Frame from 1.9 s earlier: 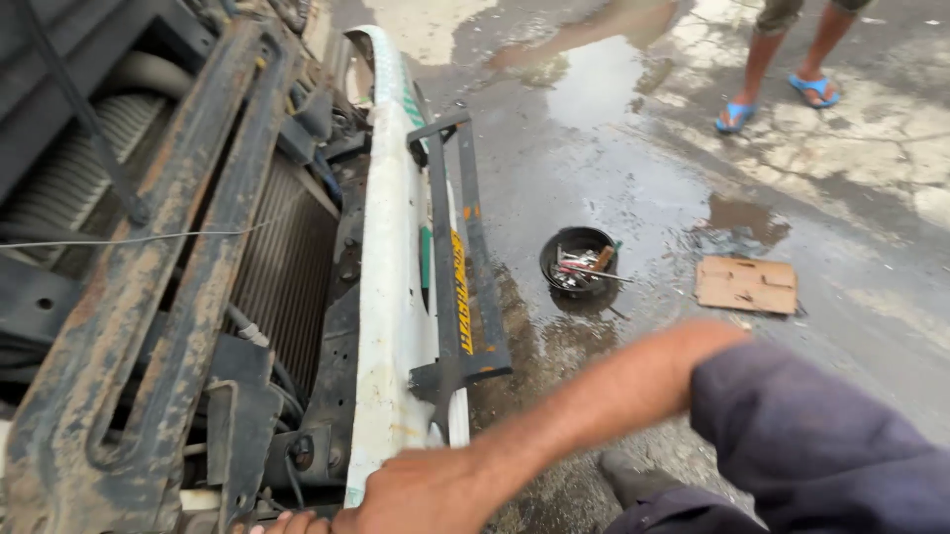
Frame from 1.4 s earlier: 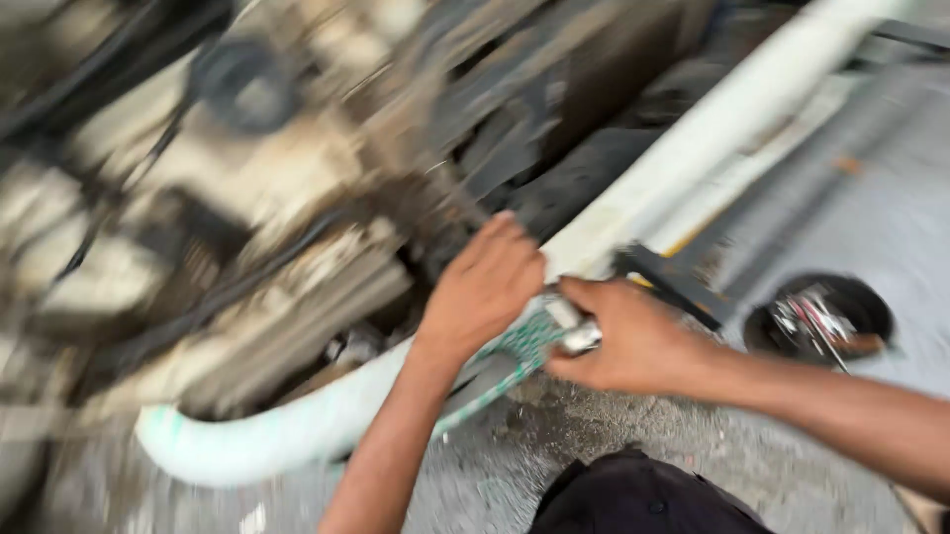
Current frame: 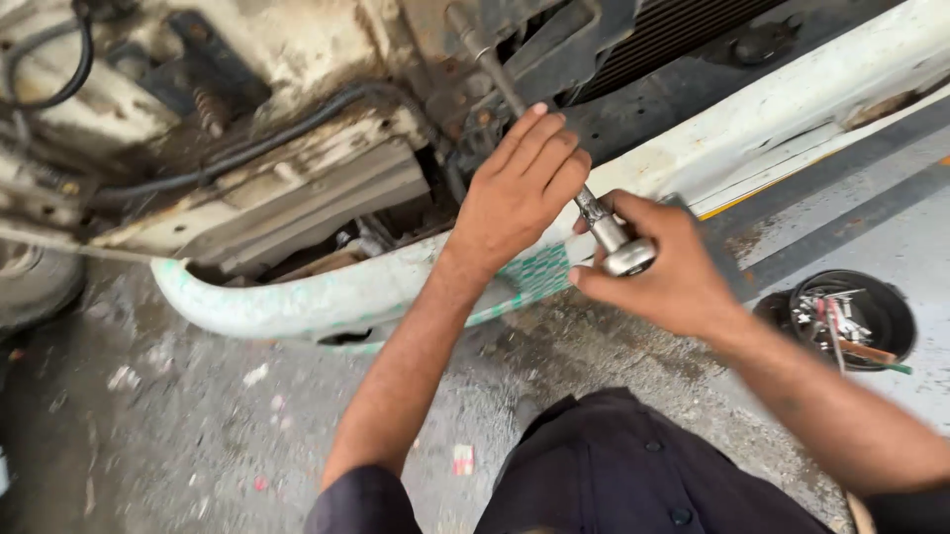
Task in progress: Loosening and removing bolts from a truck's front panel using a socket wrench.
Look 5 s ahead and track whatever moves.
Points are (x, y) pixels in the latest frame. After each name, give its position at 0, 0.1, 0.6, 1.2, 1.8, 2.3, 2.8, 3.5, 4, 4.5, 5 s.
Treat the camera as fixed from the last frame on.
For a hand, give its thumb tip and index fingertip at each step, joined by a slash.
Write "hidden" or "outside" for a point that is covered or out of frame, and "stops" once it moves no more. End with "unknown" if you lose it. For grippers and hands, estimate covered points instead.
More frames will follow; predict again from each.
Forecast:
ratchet socket wrench with long extension: (591, 211) (595, 242) (635, 218) (617, 197) (646, 187) (628, 171) (645, 187) (611, 208) (594, 198) (593, 207) (603, 199)
left hand: (570, 180)/(577, 160) (563, 178)/(573, 153) (625, 193)/(636, 161) (567, 82)/outside (614, 128)/(606, 88) (590, 161)/(624, 118) (598, 132)/(615, 99) (572, 165)/(589, 125) (574, 173)/(581, 135) (570, 167)/(580, 143) (568, 157)/(578, 135)
right hand: (576, 275)/(584, 246) (589, 265)/(587, 236) (647, 286)/(639, 239) (614, 275)/(593, 227) (647, 269)/(633, 226) (643, 254)/(642, 213) (617, 246)/(622, 194) (619, 222)/(599, 208) (600, 258)/(569, 222) (602, 275)/(580, 255) (594, 293)/(585, 240)

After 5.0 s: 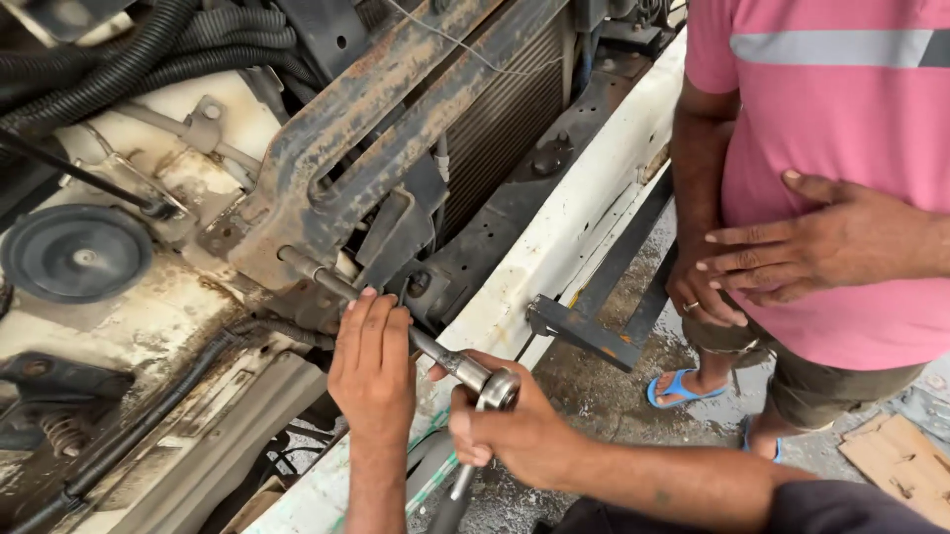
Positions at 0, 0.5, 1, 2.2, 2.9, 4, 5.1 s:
ratchet socket wrench with long extension: (436, 353) (435, 363) (454, 381) (492, 332) (498, 351) (537, 325) (538, 329)
left hand: (402, 328)/(402, 311) (409, 322)/(404, 313) (416, 314)/(404, 296) (283, 265)/(295, 264) (176, 336)/(170, 331) (243, 287)/(196, 282) (426, 276)/(397, 267)
right hand: (453, 436)/(434, 392) (447, 447)/(435, 391) (465, 422)/(452, 356) (547, 378)/(501, 346) (576, 393)/(522, 360) (601, 366)/(557, 337) (567, 391)/(562, 350)

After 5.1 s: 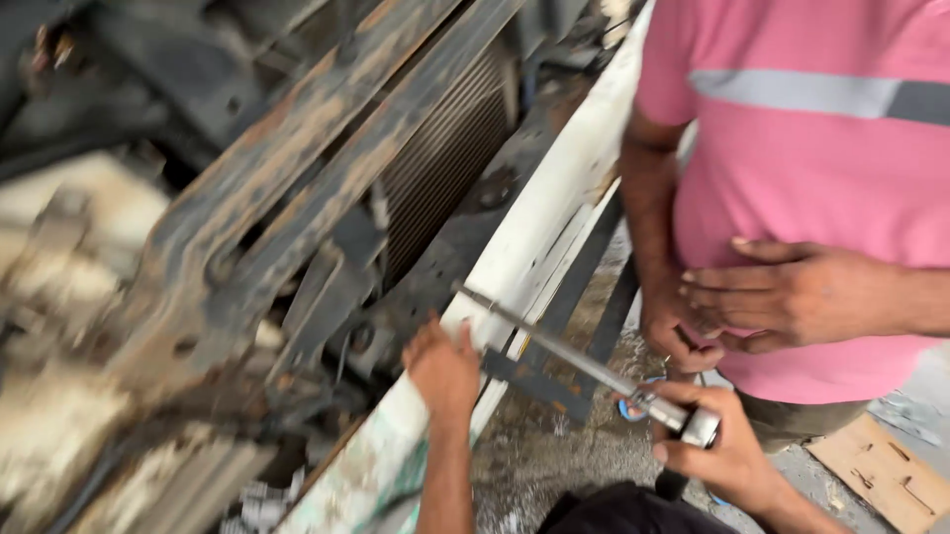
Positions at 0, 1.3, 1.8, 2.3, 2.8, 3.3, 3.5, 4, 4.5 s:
ratchet socket wrench with long extension: (612, 380) (599, 417) (613, 391) (659, 354) (655, 341) (818, 215) (862, 175) (714, 157) (794, 80)
left hand: (466, 322)/(431, 313) (467, 327)/(434, 323) (475, 326)/(439, 324) (465, 333)/(443, 333) (494, 273)/(471, 268) (495, 261)/(476, 263) (498, 253)/(480, 258) (494, 235)/(472, 236) (502, 195)/(494, 216)
right hand: (662, 454)/(641, 403) (639, 493)/(611, 432) (656, 458)/(622, 410) (704, 428)/(681, 371) (687, 409)/(677, 357) (824, 271)/(809, 240) (858, 220)/(849, 184) (759, 175)/(722, 173) (820, 102)/(791, 96)

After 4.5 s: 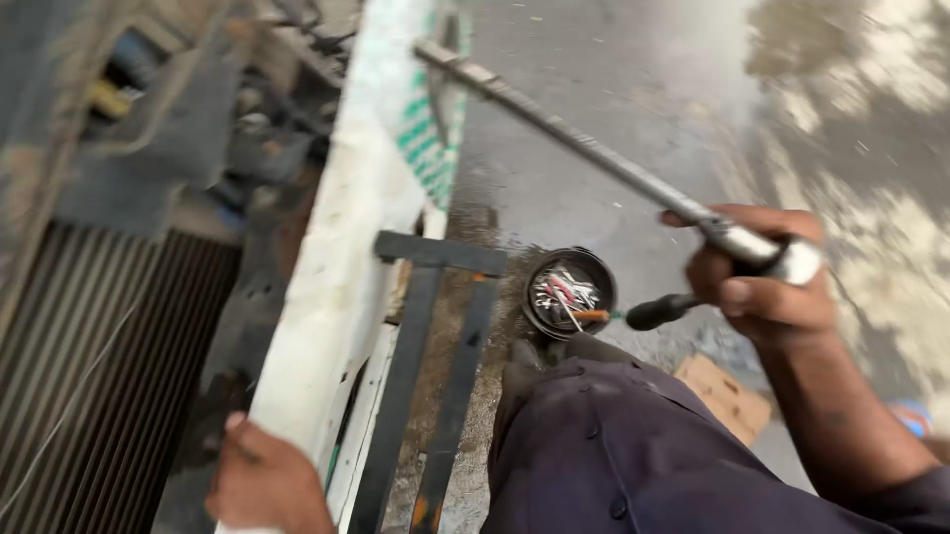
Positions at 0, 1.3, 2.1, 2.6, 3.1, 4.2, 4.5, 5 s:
ratchet socket wrench with long extension: (675, 203) outside outside outside outside outside outside outside
left hand: (233, 438)/(247, 443) outside outside (534, 58)/(475, 53) (520, 33)/(478, 49) outside outside outside
right hand: (722, 299)/(670, 234) outside outside outside outside outside outside outside

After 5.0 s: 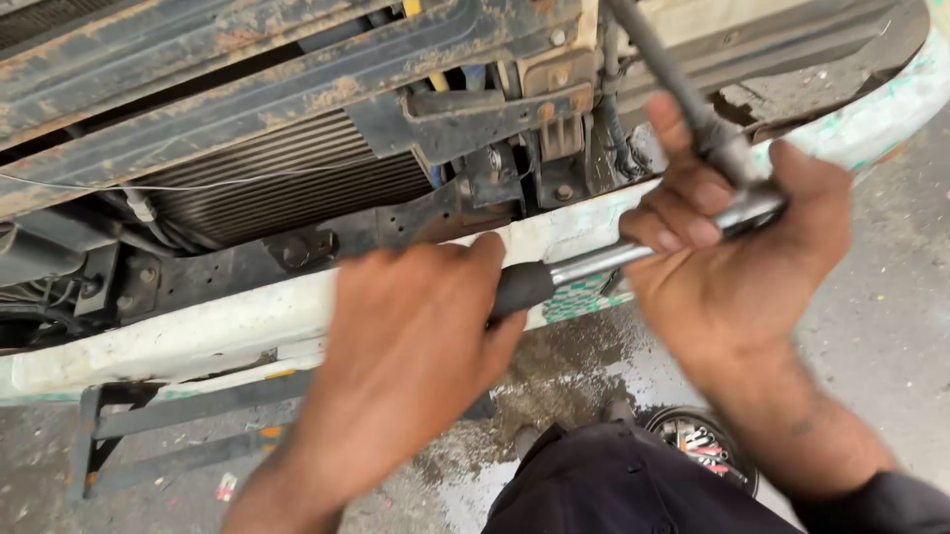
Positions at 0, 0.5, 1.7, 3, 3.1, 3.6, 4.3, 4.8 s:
ratchet socket wrench with long extension: (712, 141) (657, 174) (711, 149) (689, 158) (676, 159) (684, 155) (706, 152) (695, 148)
left hand: (519, 314)/(490, 294) (744, 269)/(736, 235) (659, 117)/(678, 97) unknown
right hand: (794, 138)/(667, 115) (644, 262)/(699, 208) (662, 246)/(669, 202) (678, 257)/(708, 210) (664, 242)/(696, 195) (614, 251)/(610, 205) (632, 236)/(640, 172) (627, 234)/(621, 185)

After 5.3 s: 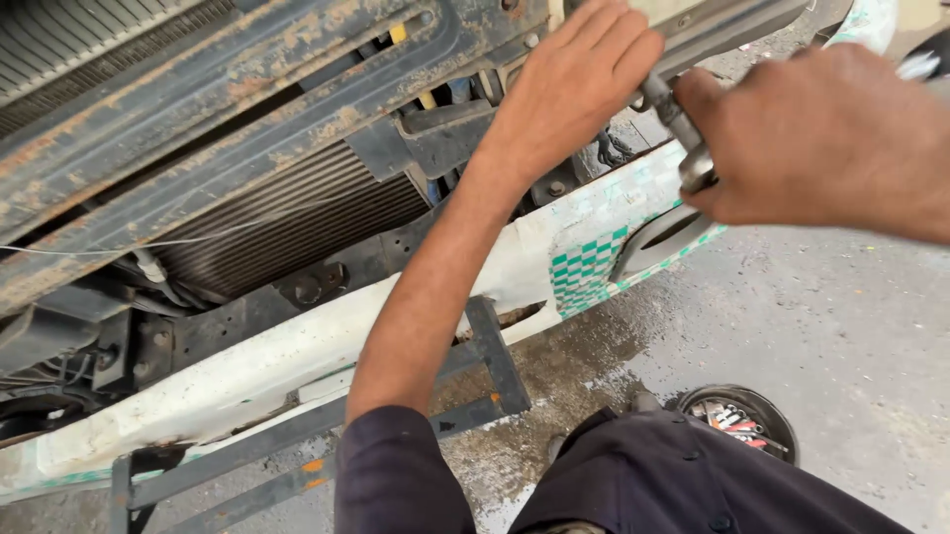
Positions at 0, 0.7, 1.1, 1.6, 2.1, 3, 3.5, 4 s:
ratchet socket wrench with long extension: (665, 107) (666, 101) (684, 77) (687, 101) (647, 105) (668, 111) (650, 85) (646, 113)
left hand: (624, 76)/(637, 47) (626, 71)/(641, 46) (632, 62)/(652, 16) (635, 68)/(645, 35) (613, 71)/(636, 38) (621, 70)/(641, 40) (602, 58)/(632, 26) (549, 243)/(581, 200)
right hand: (659, 194)/(694, 147) (652, 179)/(673, 126) (645, 162)/(668, 159) (632, 169)/(644, 127) (630, 186)/(648, 143) (600, 177)/(612, 159) (619, 175)/(640, 139) (669, 193)/(684, 163)

